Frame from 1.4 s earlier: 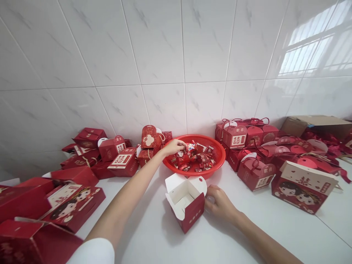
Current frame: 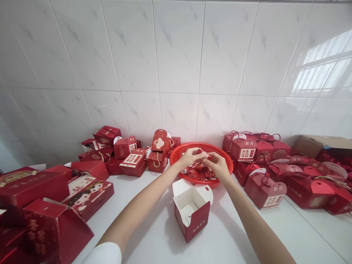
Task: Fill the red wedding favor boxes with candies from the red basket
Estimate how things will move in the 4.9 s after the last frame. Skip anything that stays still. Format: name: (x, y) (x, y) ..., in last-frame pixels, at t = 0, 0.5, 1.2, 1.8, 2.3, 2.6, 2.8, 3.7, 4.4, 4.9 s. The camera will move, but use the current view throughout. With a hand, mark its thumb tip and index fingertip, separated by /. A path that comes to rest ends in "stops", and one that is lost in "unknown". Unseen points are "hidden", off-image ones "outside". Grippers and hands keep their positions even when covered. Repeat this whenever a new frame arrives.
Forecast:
handful of red-wrapped candies: (204, 155) (214, 153) (216, 157) (217, 157) (217, 157) (216, 157) (213, 156) (212, 161) (207, 159) (215, 158)
left hand: (207, 154)/(204, 156) (196, 181)/(203, 180) (192, 158)/(196, 152) (197, 161)/(201, 158) (200, 175)/(204, 170) (201, 161)/(202, 152) (201, 161)/(204, 152) (203, 158)/(202, 147) (204, 153)/(203, 152) (205, 166)/(205, 164)
right hand: (203, 158)/(205, 155) (214, 153)/(218, 156) (218, 151)/(218, 152) (216, 152)/(216, 152) (216, 152)/(216, 153) (215, 152)/(214, 153) (212, 153)/(213, 154) (208, 154)/(209, 154) (203, 157)/(206, 158) (212, 154)/(214, 153)

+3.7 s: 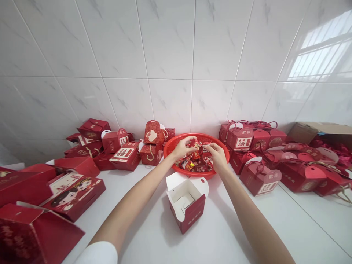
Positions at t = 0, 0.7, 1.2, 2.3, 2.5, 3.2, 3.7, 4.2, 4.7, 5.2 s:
handful of red-wrapped candies: (207, 153) (202, 150) (210, 149) (212, 150) (213, 150) (212, 150) (209, 149) (196, 156) (182, 192) (180, 206)
left hand: (198, 149)/(197, 138) (199, 145)/(198, 144) (201, 158)/(201, 155) (195, 175)/(197, 176) (196, 173)/(198, 169) (197, 143)/(194, 148) (192, 137)/(194, 140) (177, 173)/(179, 177) (171, 191)/(173, 186) (171, 197)/(173, 185)
right hand: (203, 145)/(204, 145) (198, 149)/(201, 150) (207, 145)/(210, 144) (211, 145)/(213, 145) (211, 144)/(213, 145) (210, 144)/(213, 146) (206, 143)/(208, 144) (195, 162)/(194, 161) (185, 180)/(180, 184) (190, 180)/(183, 174)

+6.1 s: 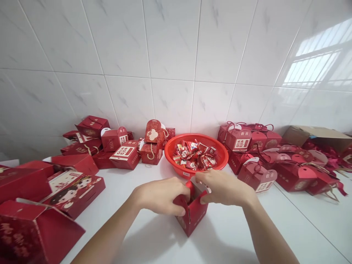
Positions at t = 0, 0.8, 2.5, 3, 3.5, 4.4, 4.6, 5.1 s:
red favor box with gold lettering and rounded flaps: (191, 210) (189, 210) (199, 213) (245, 187) (300, 186) (284, 179) stops
left hand: (183, 214)/(186, 211) (188, 211)/(194, 197) (195, 193)/(187, 200) (195, 172)/(194, 173) (196, 173)/(194, 173) (195, 174)/(194, 175) (196, 174)/(196, 170) (139, 144)/(134, 136)
right hand: (204, 202)/(201, 192) (202, 208)/(200, 199) (193, 211)/(197, 197) (247, 182)/(255, 176) (289, 171)/(305, 179) (256, 164)/(258, 166) (215, 193)/(213, 193) (189, 232)/(192, 242)

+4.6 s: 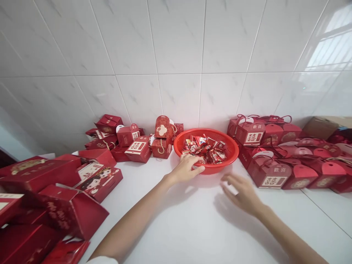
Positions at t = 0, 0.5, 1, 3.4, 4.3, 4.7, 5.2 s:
red favor box with cream label and twine handles: (139, 150) (139, 151) (146, 142) (204, 197) (200, 194) stops
handful of red and multicolored wrapped candies: hidden hidden hidden hidden (196, 144) (206, 135) (220, 135)
left hand: (204, 168)/(205, 163) (150, 138)/(145, 131) (149, 145)/(134, 123) (191, 213)/(206, 175) (195, 154)/(201, 146) (205, 139)/(205, 136) (201, 154)/(207, 148)
right hand: (224, 186)/(222, 186) (199, 221)/(202, 229) (198, 213)/(198, 219) (224, 211)/(210, 171) (230, 173)/(225, 171) (219, 137)/(216, 142) (219, 137)/(223, 137)

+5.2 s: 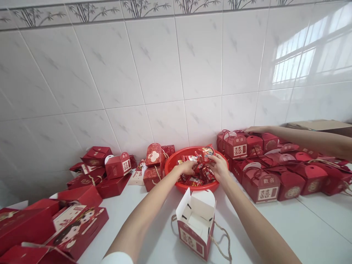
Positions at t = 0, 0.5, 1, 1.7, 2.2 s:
left hand: (194, 175)/(200, 168) (190, 163)/(193, 158) (196, 150)/(197, 147) (187, 181)/(188, 178) (196, 165)/(193, 164)
right hand: (208, 156)/(211, 155) (207, 155)/(210, 155) (204, 153)/(204, 154) (204, 156)/(210, 154) (204, 155)/(208, 153)

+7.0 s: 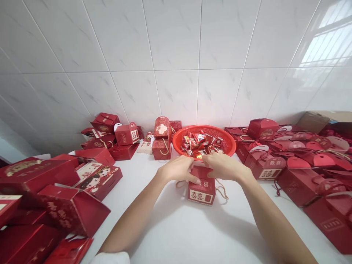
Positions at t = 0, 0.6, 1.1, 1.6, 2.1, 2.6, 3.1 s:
red favor box with cream label and twine handles: (201, 186) (200, 185) (200, 186) (199, 185) (204, 185) (211, 189) (218, 189)
left hand: (200, 183)/(191, 174) (199, 184)/(195, 174) (200, 187)/(195, 175) (206, 177)/(203, 173) (213, 168)/(220, 147) (215, 169)/(218, 145) (215, 181)/(207, 179)
right hand: (212, 171)/(207, 169) (214, 175)/(217, 176) (221, 192)/(222, 196) (212, 159)/(209, 160) (202, 163)/(197, 156) (216, 163)/(215, 167) (219, 161)/(220, 166)

